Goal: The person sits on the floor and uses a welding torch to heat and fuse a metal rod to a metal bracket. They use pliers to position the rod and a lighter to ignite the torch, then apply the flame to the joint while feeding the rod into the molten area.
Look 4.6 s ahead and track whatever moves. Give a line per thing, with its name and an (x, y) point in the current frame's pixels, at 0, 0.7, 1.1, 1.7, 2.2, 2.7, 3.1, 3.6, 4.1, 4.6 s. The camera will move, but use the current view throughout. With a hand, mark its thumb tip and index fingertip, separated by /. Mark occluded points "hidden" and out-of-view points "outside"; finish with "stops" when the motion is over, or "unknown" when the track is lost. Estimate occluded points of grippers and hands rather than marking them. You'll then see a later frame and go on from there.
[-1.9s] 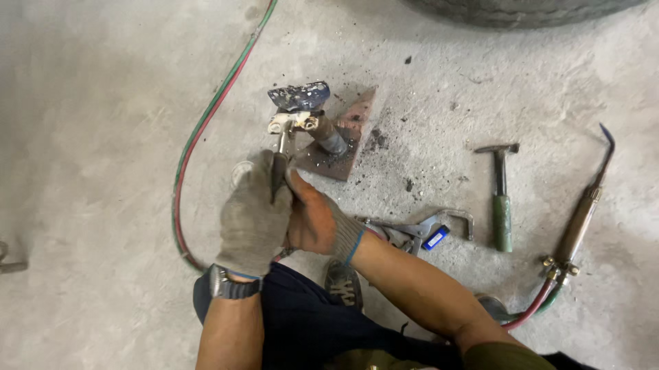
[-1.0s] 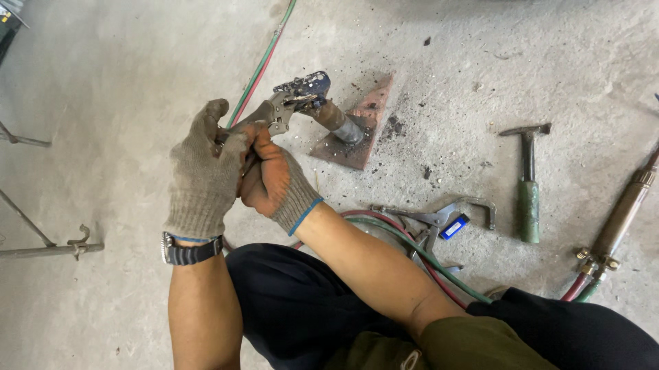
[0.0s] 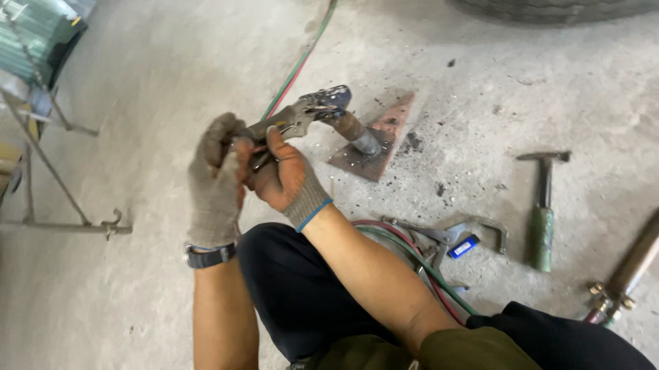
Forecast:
locking pliers with red-tipped handle: (274, 129) (253, 123) (245, 136) (254, 123) (273, 123) (322, 103) (312, 110) (325, 130) (338, 149) (323, 148)
dark blue metal hinge bracket: (326, 103) (320, 115) (316, 130) (330, 127) (322, 139) (316, 149) (312, 156) (320, 156) (353, 124) (353, 124)
left hand: (243, 141)/(231, 114) (213, 135)/(201, 130) (214, 140)/(200, 144) (228, 107)/(228, 101) (221, 105)/(262, 88) (323, 87)/(352, 79) (303, 95)/(331, 92) (296, 101)/(322, 96) (289, 99)/(314, 97) (272, 98)/(299, 95)
right hand: (275, 128)/(252, 131) (236, 137)/(229, 92) (227, 142)/(231, 108) (255, 131)/(253, 106) (275, 129)/(278, 111) (291, 122)/(289, 100) (284, 107)/(293, 102) (317, 100)/(331, 110) (336, 148)/(341, 149) (324, 156)/(334, 149)

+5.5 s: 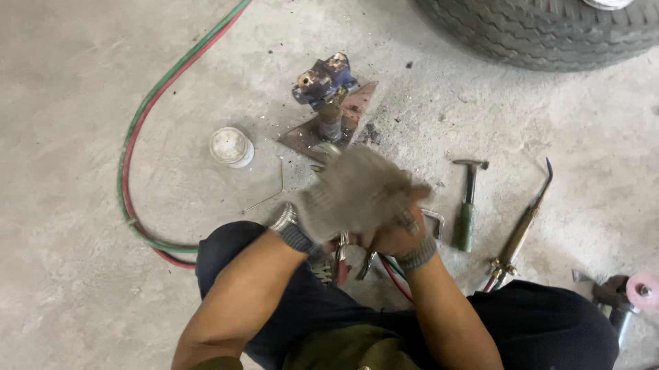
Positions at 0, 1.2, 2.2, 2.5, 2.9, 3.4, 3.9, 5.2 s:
locking pliers with red-tipped handle: (338, 221) (349, 149) (325, 143) (393, 127) (399, 75) (389, 67) (396, 108) (381, 58)
left hand: (415, 196)/(381, 196) (462, 212)/(467, 197) (451, 222)/(450, 201) (459, 230)/(461, 207) (460, 226)/(455, 210) (459, 229)/(454, 216) (453, 237)/(449, 222) (403, 279)/(388, 264)
right hand: (402, 172)/(349, 181) (339, 185)/(339, 149) (345, 174)/(337, 161) (386, 160)/(382, 117) (428, 97)/(380, 51) (428, 83)/(370, 54) (422, 133)/(387, 92) (392, 92)/(365, 36)

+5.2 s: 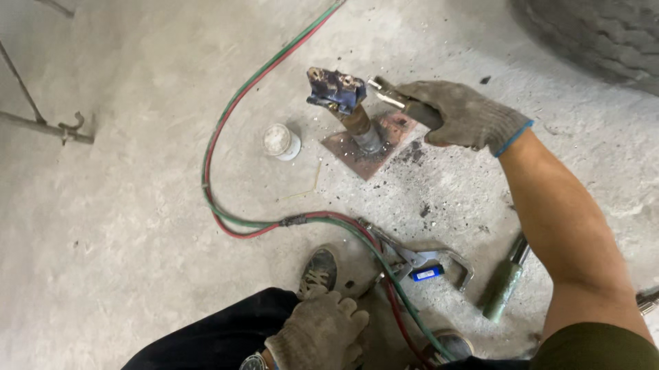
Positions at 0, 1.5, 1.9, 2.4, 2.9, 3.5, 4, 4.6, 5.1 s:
locking pliers with red-tipped handle: (414, 107) (319, 141) (308, 130) (306, 131) (304, 135) (313, 156) (514, 175) (524, 147) (497, 184)
left hand: (361, 344)/(355, 321) (358, 330)/(353, 309) (351, 332)/(345, 309) (348, 332)/(342, 310) (347, 337)/(341, 313) (347, 336)/(342, 311) (344, 342)/(341, 321) (359, 363)/(350, 338) (369, 342)/(372, 327)
right hand: (426, 142)/(397, 85) (316, 169)/(321, 121) (302, 157)/(310, 110) (301, 159)/(307, 111) (296, 160)/(307, 107) (312, 188)/(307, 130) (481, 195)/(500, 143) (504, 181)/(525, 141) (639, 306)/outside

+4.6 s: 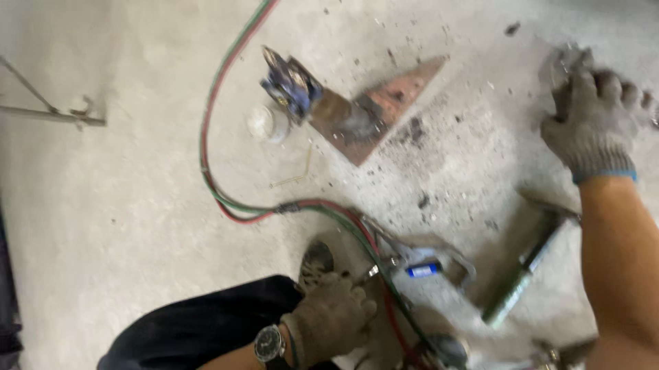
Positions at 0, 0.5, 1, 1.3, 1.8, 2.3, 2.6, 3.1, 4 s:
locking pliers with red-tipped handle: (582, 87) (512, 85) stops
brass welding torch: (577, 355) (577, 355) outside outside (580, 225) (529, 129) (383, 101) (445, 102) (400, 122)
blue lighter: (423, 269) (423, 269) hidden hidden hidden (577, 234) (505, 266) (341, 338) outside
left hand: (369, 342)/(360, 316) (382, 310)/(385, 295) (444, 295)/(463, 279) (454, 304)/(452, 278) (491, 334)/(499, 332) (538, 211)/(547, 198) (433, 232)/(419, 176) (408, 307)/(429, 265) (399, 264)/(433, 240)
right hand: (548, 127)/(584, 72) outside outside (509, 369)/outside (478, 356)/(486, 337) (498, 324)/(455, 296) (470, 217)/(418, 246) (505, 218)/(447, 239) (440, 263)/(374, 257)

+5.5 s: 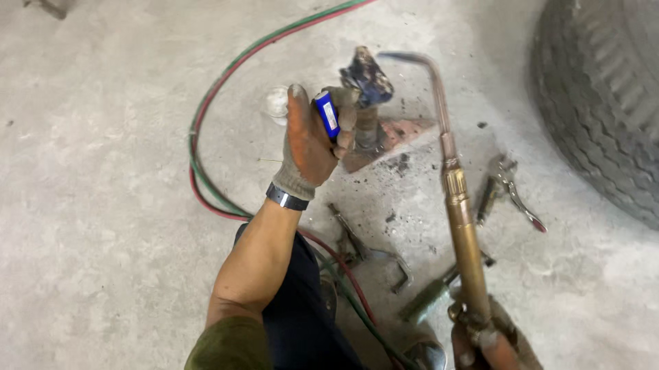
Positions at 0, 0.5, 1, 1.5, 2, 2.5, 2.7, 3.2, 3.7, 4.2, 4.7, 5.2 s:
brass welding torch: (465, 242) (434, 233) (437, 224) (431, 220) (429, 221) (517, 199) (513, 216) (474, 224) (446, 244) (470, 242) (448, 228) (446, 247)
blue lighter: (327, 114) (308, 115) (313, 88) (317, 100) (330, 122) (462, 266) (466, 282) (428, 288) (372, 114) (419, 232) (431, 306) (419, 311)
left hand: (309, 95)/(354, 108) (287, 89)/(314, 102) (313, 98)/(309, 89) (321, 99)/(329, 94) (323, 100)/(339, 116) (492, 286)/(495, 278) (487, 303)/(487, 293) (439, 311)/(453, 304) (355, 80)/(375, 109) (425, 209)/(428, 218) (443, 286)/(457, 299) (415, 292)/(437, 299)
right hand: (483, 330)/(455, 300) (457, 299)/(443, 285) (462, 297)/(442, 279) (458, 294)/(440, 279) (459, 294)/(441, 279) (544, 281)/(491, 257) (537, 298)/(489, 280) (491, 307)/(462, 302) (478, 329)/(464, 306) (498, 313)/(467, 293) (467, 311)/(459, 293) (453, 319)/(450, 302)

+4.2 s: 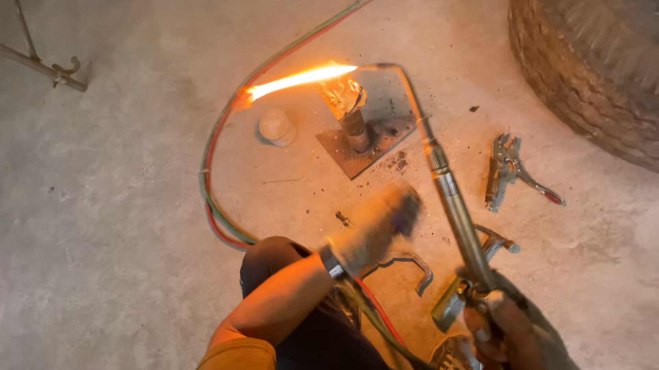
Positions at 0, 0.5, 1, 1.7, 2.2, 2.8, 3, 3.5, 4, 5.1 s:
brass welding torch: (459, 221) (431, 210) (428, 233) (424, 235) (421, 231) (425, 233) (425, 232) (425, 230) (426, 231) (459, 198)
blue lighter: (399, 221) (427, 296) (423, 301) (420, 299) (419, 298) (422, 300) (424, 300) (424, 297) (424, 298) hidden
left hand: (400, 197)/(407, 204) (434, 274)/(458, 283) (412, 283)/(445, 284) (424, 282)/(438, 290) (423, 276)/(435, 292) (426, 280)/(454, 289) (427, 279)/(452, 287) (427, 273)/(441, 286) (424, 273)/(451, 285) (451, 295)/(458, 275)
right hand: (496, 296)/(466, 276) (462, 298)/(459, 277) (442, 311)/(446, 290) (436, 314)/(441, 288) (439, 313)/(441, 287) (440, 311)/(442, 287) (441, 311)/(445, 284) (442, 306)/(444, 281) (440, 306)/(444, 281) (473, 302)/(463, 273)

